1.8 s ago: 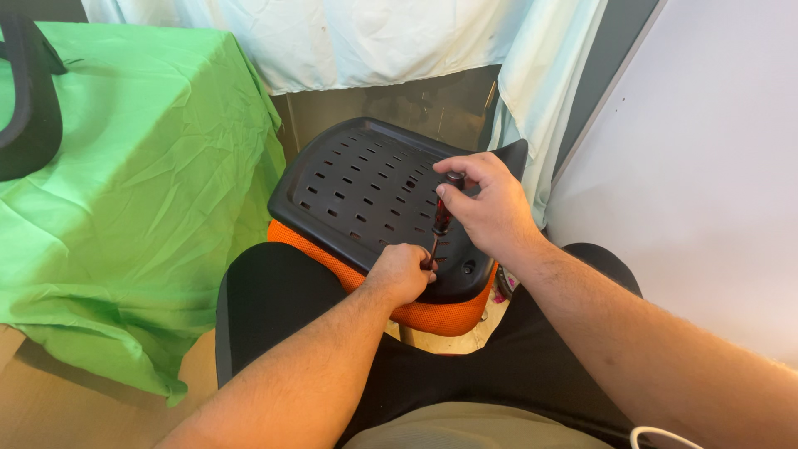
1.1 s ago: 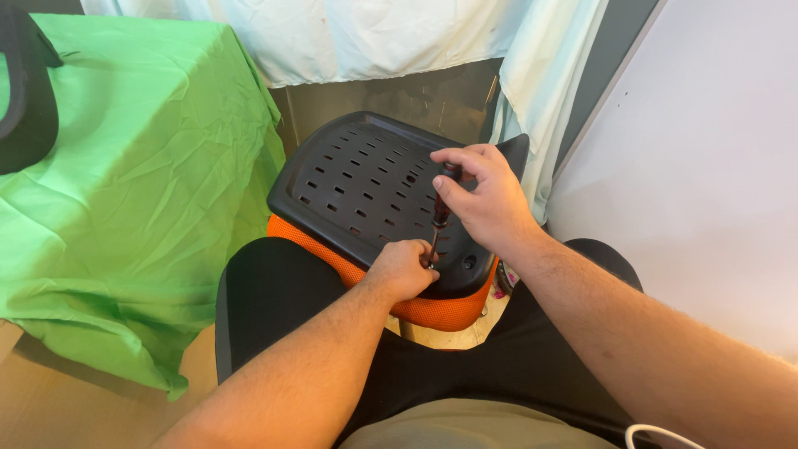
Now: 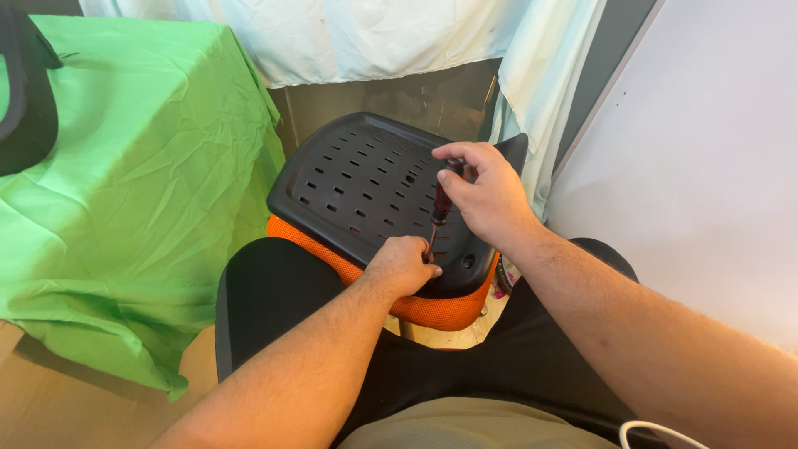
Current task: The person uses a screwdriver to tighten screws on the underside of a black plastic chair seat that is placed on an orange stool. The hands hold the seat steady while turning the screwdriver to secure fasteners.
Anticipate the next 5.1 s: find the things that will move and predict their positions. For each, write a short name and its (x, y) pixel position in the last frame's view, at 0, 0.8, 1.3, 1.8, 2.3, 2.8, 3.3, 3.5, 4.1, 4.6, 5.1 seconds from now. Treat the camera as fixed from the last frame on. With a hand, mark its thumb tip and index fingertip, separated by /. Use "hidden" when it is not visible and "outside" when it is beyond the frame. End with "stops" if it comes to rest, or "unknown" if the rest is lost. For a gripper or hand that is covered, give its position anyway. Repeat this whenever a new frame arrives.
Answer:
screwdriver with dark red handle: (441, 208) (470, 215) (482, 218) (480, 213) (472, 212) (467, 212) (457, 213) stops
left hand: (440, 273)/(426, 266) (432, 265)/(430, 256) (455, 272)/(445, 261) (449, 267)/(431, 260) (434, 268)/(434, 264) (438, 267)/(432, 265) (447, 265)/(436, 267) (447, 266)/(436, 271) (448, 268)/(433, 273) (450, 269)/(433, 274) (461, 233)/(462, 213)
right hand: (444, 179)/(440, 157) (471, 202)/(476, 176) (490, 203)/(501, 176) (490, 190)/(501, 165) (479, 188)/(489, 163) (472, 189)/(480, 164) (463, 201)/(454, 162) (457, 193)/(453, 164) (467, 186)/(460, 163) (476, 178)/(456, 159) (457, 196)/(452, 163)

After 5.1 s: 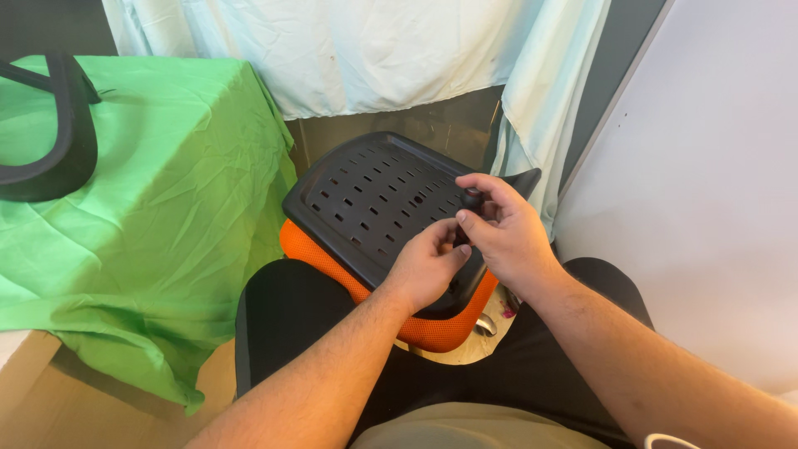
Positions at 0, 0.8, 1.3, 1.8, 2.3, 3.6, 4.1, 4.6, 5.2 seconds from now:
left hand: (467, 250)/(467, 231) (465, 240)/(467, 236) (473, 242)/(469, 240) (465, 248)/(460, 243) (471, 239)/(475, 236) (475, 248)/(465, 238) (469, 238)/(477, 234) (473, 243)/(471, 232) (458, 288)/(450, 278)
right hand: (463, 215)/(457, 183) (472, 207)/(469, 177) (479, 200)/(473, 167) (471, 200)/(465, 179) (480, 189)/(457, 177) (482, 193)/(467, 184) (491, 198)/(473, 184) (483, 192)/(472, 175) (467, 204)/(462, 192)

